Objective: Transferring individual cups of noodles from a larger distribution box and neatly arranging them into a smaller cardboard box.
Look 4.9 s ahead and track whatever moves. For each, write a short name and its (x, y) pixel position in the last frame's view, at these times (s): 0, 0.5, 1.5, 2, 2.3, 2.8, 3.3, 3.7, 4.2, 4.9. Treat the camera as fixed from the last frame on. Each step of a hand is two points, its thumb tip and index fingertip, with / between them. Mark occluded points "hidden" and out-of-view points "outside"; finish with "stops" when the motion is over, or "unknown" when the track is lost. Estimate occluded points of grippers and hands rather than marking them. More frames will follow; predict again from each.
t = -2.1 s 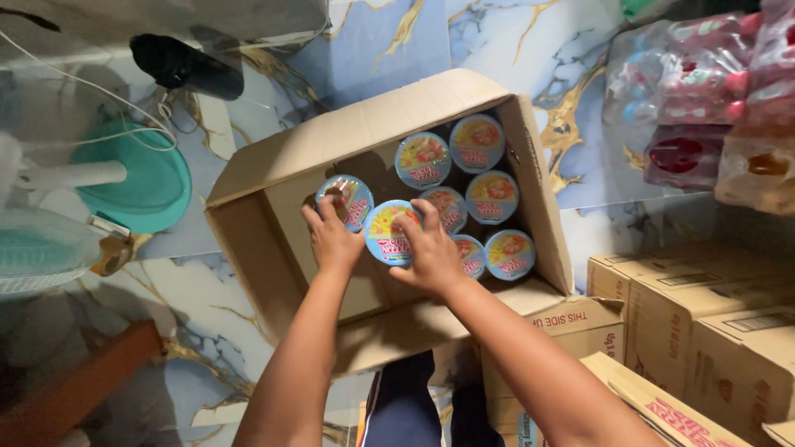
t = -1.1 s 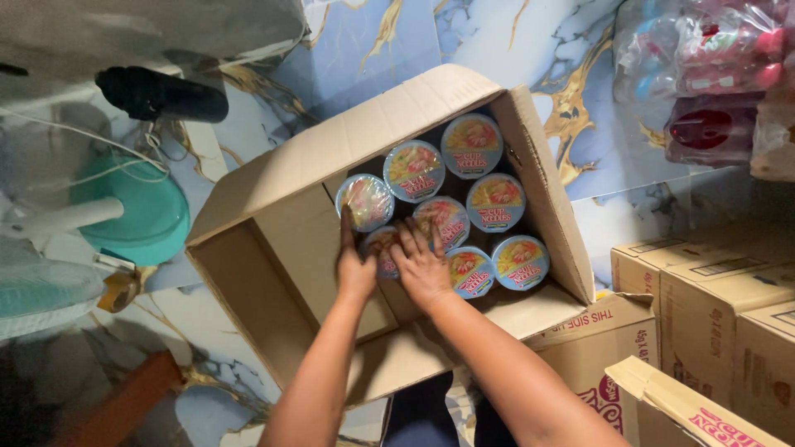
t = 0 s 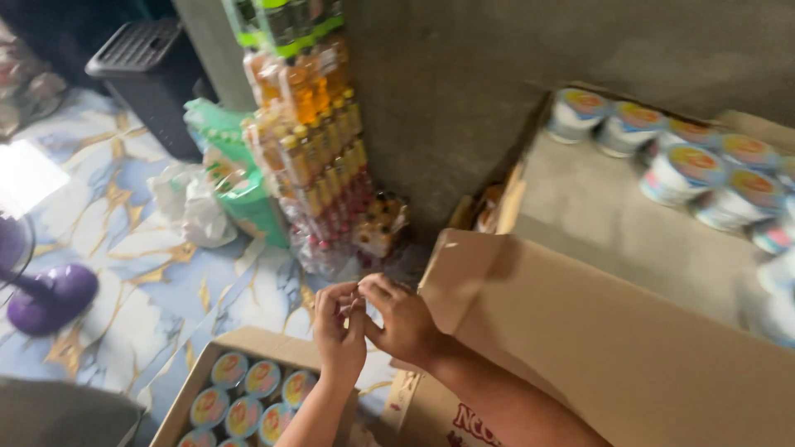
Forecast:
blue-lidded noodle cup: hidden outside outside outside (792, 225) (424, 304) outside outside outside outside
blue-lidded noodle cup: hidden outside outside outside outside (505, 268) (240, 420) outside outside (293, 437)
left hand: (358, 304)/(354, 293) (714, 287)/(729, 265) outside (777, 311)/(765, 238) (718, 276)/(697, 202) (456, 314)/(400, 257) outside/(210, 431) outside outside outside
right hand: (360, 319)/(360, 293) (731, 253)/(740, 223) outside outside (727, 272)/(747, 227) (478, 293)/(477, 250) (285, 427)/(260, 400) outside outside/(302, 441) outside/(286, 435)

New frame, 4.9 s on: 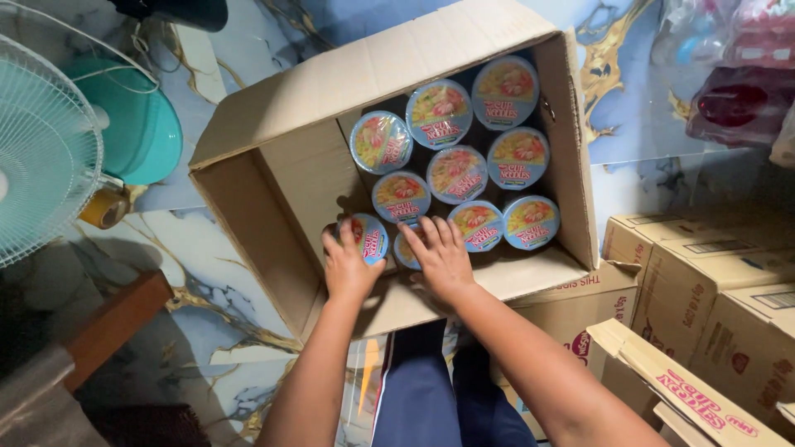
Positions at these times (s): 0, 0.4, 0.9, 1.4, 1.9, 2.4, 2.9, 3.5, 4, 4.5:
blue-lidded noodle cup: (363, 240) (336, 190) (335, 168) (227, 206) stops
blue-lidded noodle cup: (414, 246) (356, 303) stops
left hand: (382, 263)/(347, 215) (364, 209)/(316, 181) (364, 201)/(324, 167) (440, 296)/(422, 253) unknown
right hand: (412, 276)/(400, 222) (396, 230)/(394, 180) (398, 228)/(384, 179) (451, 316)/(472, 256) unknown

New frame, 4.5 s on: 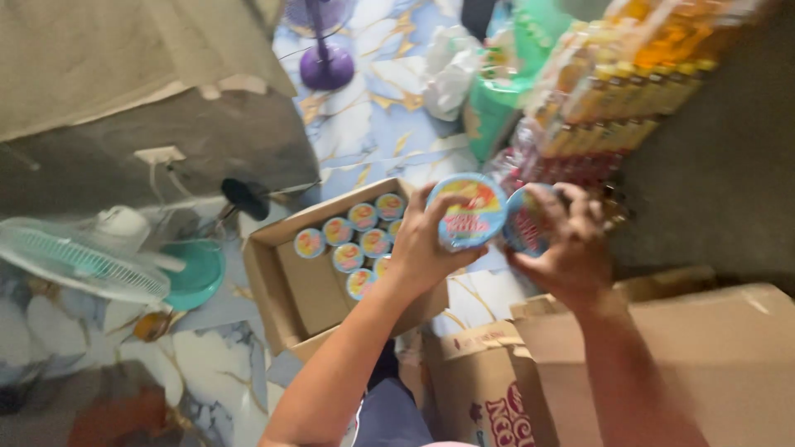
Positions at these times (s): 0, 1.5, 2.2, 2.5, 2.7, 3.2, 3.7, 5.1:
blue-lidded noodle cup: (466, 211) (301, 253) (284, 246) stops
blue-lidded noodle cup: (532, 220) (331, 270) (333, 264) (313, 266) stops
left hand: (483, 252)/(465, 201) (328, 277)/(309, 270) (331, 278)/(316, 272) (353, 308)/(344, 302) (359, 307)/(352, 299) (414, 245)/(416, 239) (696, 232)/(709, 215) outside
right hand: (507, 248)/(531, 188) (350, 308)/(338, 280) (361, 302)/(353, 281) (360, 302)/(352, 284) (359, 305)/(352, 285) (401, 244)/(405, 218) (686, 241)/(714, 198) outside

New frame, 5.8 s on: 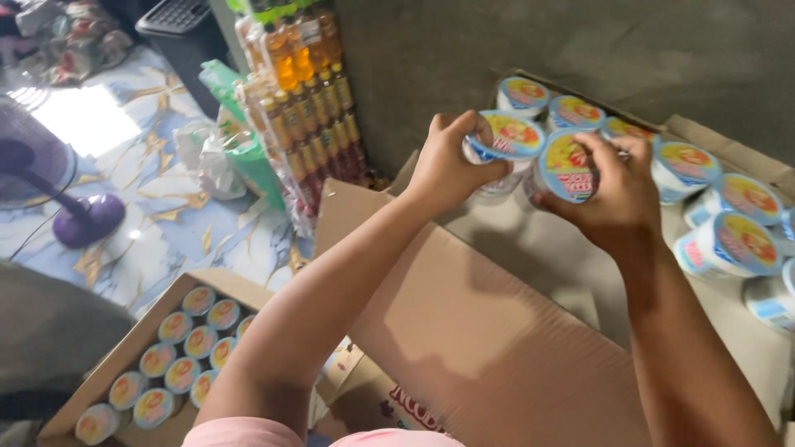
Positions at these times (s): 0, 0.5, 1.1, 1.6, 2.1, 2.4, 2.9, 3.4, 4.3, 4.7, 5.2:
blue-lidded noodle cup: (506, 140) (132, 190) (79, 390) (137, 425) (162, 401) (162, 393) (143, 434) stops
blue-lidded noodle cup: (570, 166) (281, 191) (146, 359) (197, 402) (219, 396) (221, 393) (229, 388) (201, 411) stops
blue-lidded noodle cup: (738, 245) (738, 245) (738, 245) (738, 245) (738, 245) (738, 245) (738, 245) (738, 245) (738, 245) (738, 245) (744, 268)
blue-lidded noodle cup: (778, 296) (778, 296) (778, 296) (778, 296) (778, 296) (778, 296) (778, 296) (778, 296) (778, 296) outside outside
left hand: (501, 175)/(481, 144) (239, 200)/(199, 166) (141, 391)/(111, 394) (182, 416)/(156, 430) (200, 392)/(178, 405) (198, 387)/(179, 396) (207, 395)/(186, 398) (206, 395)/(202, 390) (480, 271)/(489, 248) (679, 316)/(707, 283) (735, 305)/(737, 253)
right hand: (536, 205)/(578, 142) (294, 232)/(307, 164) (169, 386)/(140, 346) (210, 423)/(186, 395) (230, 414)/(205, 390) (229, 410)/(211, 385) (240, 396)/(220, 382) (211, 396)/(197, 379) (497, 285)/(510, 250) outside (737, 315)/outside

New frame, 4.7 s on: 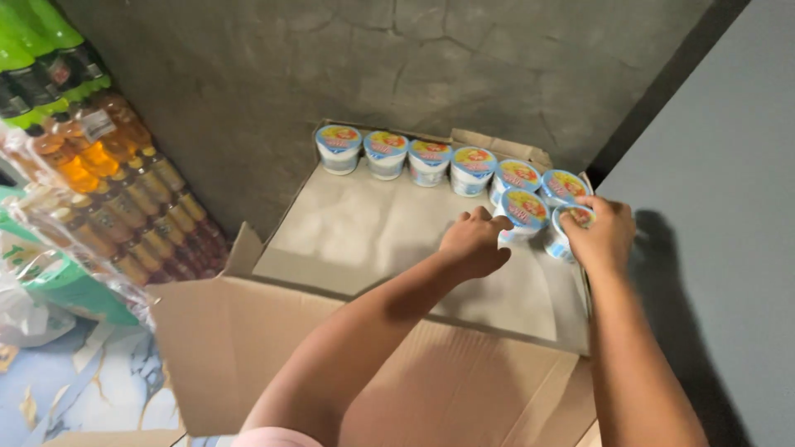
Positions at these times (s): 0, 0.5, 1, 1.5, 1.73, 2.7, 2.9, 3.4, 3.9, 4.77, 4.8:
blue-lidded noodle cup: (523, 212) (534, 205) (525, 204) (477, 215) (443, 195) outside outside outside outside outside outside
blue-lidded noodle cup: (571, 226) (581, 217) (560, 219) (514, 228) (490, 211) outside outside outside outside outside outside
left hand: (503, 255)/(510, 225) (538, 233)/(526, 197) (520, 229)/(508, 199) (479, 247)/(468, 209) (450, 230)/(436, 191) outside outside outside outside outside outside
right hand: (562, 213)/(576, 197) (545, 238)/(578, 207) (534, 241)/(567, 207) (503, 259)/(514, 208) (479, 249)/(481, 191) outside outside outside outside outside outside

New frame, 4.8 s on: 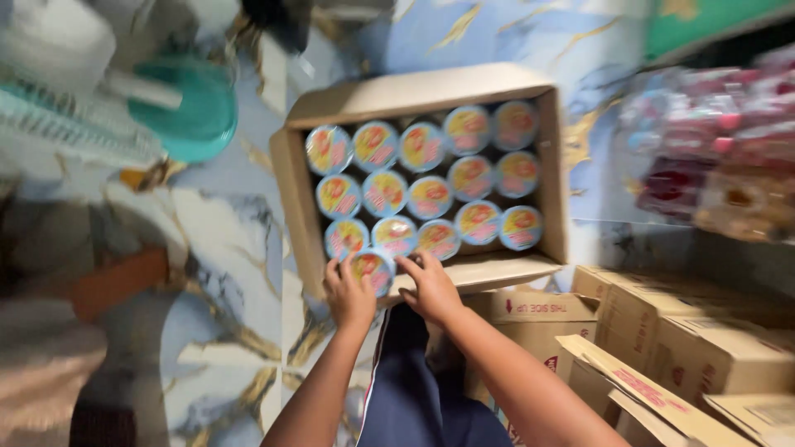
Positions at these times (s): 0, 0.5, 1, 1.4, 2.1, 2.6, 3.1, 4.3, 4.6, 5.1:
blue-lidded noodle cup: (370, 272) (373, 431) hidden hidden hidden hidden hidden hidden hidden hidden
blue-lidded noodle cup: outside outside outside outside outside outside outside hidden hidden (499, 354)
blue-lidded noodle cup: outside outside outside outside outside outside outside hidden hidden (545, 335)
left hand: (367, 276)/(350, 253) (574, 331)/(588, 308) outside outside outside outside outside unknown
right hand: (402, 296)/(394, 257) (590, 359)/(608, 324) unknown

